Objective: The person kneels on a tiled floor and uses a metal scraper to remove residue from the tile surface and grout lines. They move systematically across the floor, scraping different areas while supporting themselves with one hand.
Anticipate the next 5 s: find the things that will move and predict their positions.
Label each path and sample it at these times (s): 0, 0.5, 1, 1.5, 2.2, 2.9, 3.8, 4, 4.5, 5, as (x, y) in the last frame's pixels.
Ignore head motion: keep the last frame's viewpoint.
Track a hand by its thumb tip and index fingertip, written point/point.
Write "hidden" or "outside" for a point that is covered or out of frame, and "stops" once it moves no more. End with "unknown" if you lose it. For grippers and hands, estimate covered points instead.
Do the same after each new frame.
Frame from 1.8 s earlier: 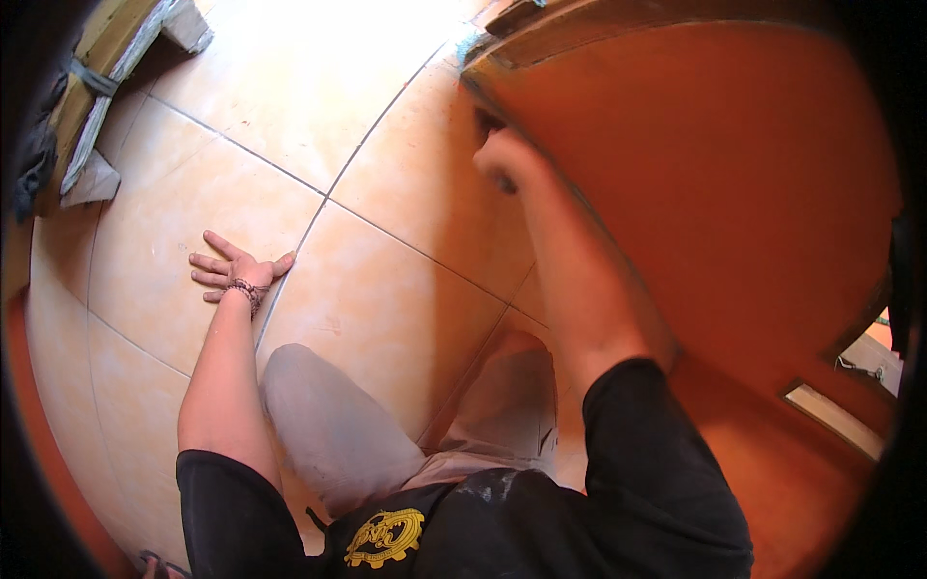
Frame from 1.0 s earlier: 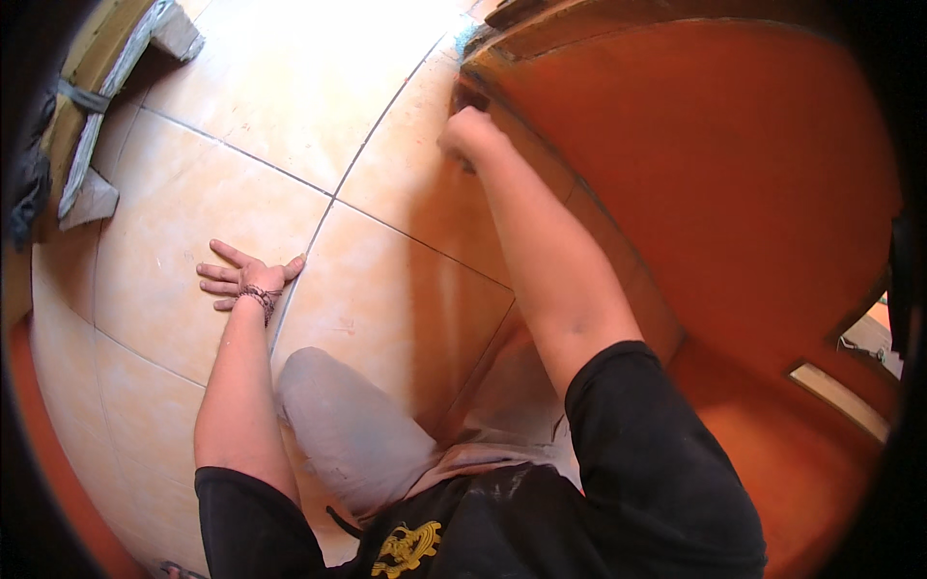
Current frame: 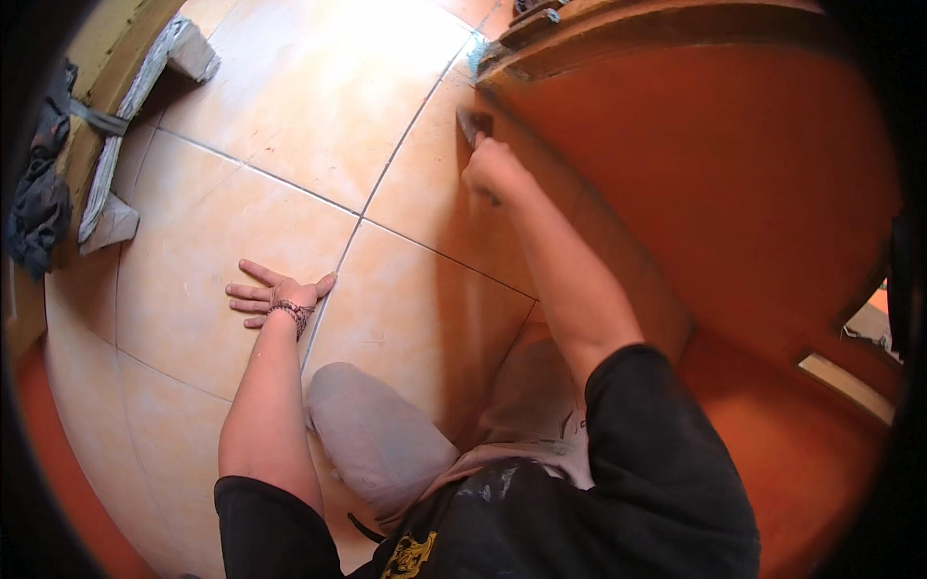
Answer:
metal scraper: (481, 148) (449, 174) (415, 233) (407, 173) (427, 113) (431, 83) (446, 68) (448, 58) (427, 235) (427, 292)
right hand: (472, 184)/(476, 162) (448, 204)/(454, 173) (418, 236)/(428, 202) (394, 177)/(410, 165) (420, 122)/(445, 95) (421, 92)/(442, 69) (432, 71)/(448, 57) (426, 68)/(443, 57) (424, 254)/(436, 202) (429, 318)/(435, 269)

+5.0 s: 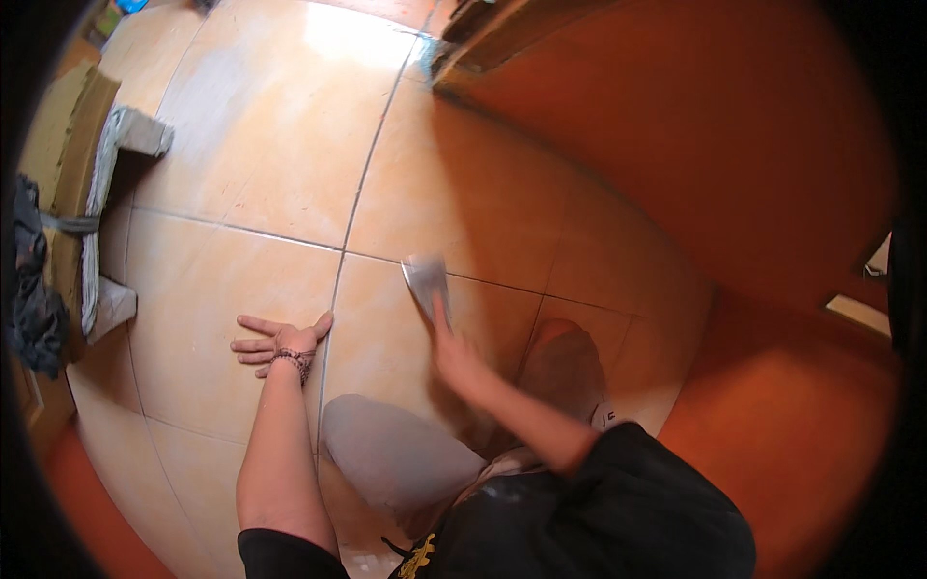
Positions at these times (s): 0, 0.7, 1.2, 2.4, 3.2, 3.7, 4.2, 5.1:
metal scraper: (436, 308) (510, 321) (520, 360) (497, 395) (535, 331) (549, 379) (554, 407) (503, 290)
left hand: (326, 322)/(236, 324) (300, 313)/(220, 314) (410, 242)/(341, 187) (394, 216)/(334, 184) (389, 207)/(331, 167) (422, 192)/(343, 167) unknown
right hand: (443, 334)/(441, 284) (504, 333)/(506, 304) (504, 367)/(509, 340) (482, 379)/(491, 357) (531, 317)/(539, 301) (548, 367)/(552, 357) (557, 392)/(563, 380) (489, 298)/(487, 278)

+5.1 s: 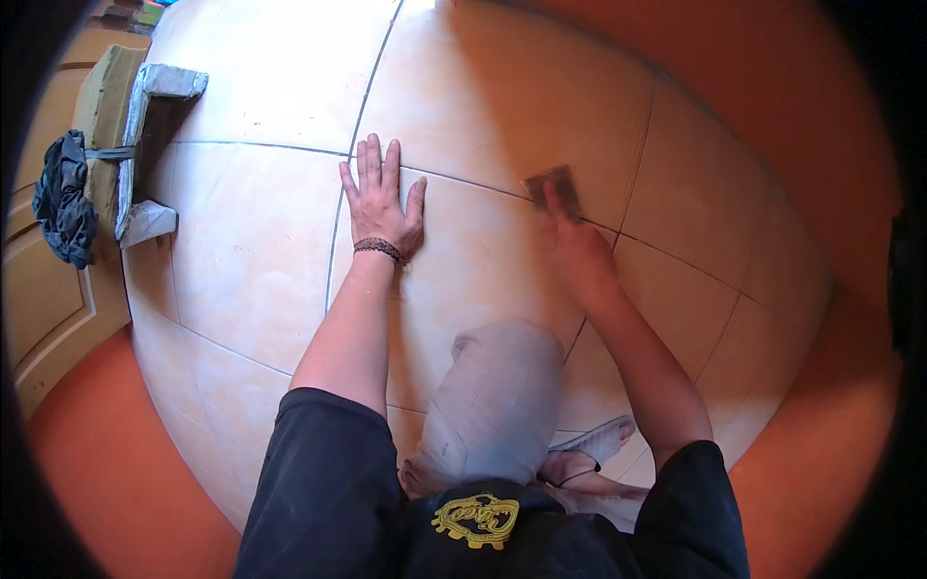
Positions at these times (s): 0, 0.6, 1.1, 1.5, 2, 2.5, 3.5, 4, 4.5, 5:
metal scraper: (566, 217) (581, 104) (688, 230) (706, 162) (711, 141) (708, 149) (668, 280) (681, 284) (725, 263) (736, 281)
left hand: (420, 183)/(393, 141) (417, 175)/(391, 133) (439, 155)/(394, 125) (480, 151)/(403, 136) (476, 158)/(400, 138) (470, 156)/(395, 140) unknown
right hand: (545, 223)/(549, 201) (549, 102)/(559, 80) (647, 194)/(656, 179) (660, 135)/(668, 122) (668, 121)/(676, 117) (667, 131)/(677, 122) (626, 258)/(647, 238) (635, 269)/(651, 251) (686, 234)/(699, 227) (738, 186)/(744, 181)

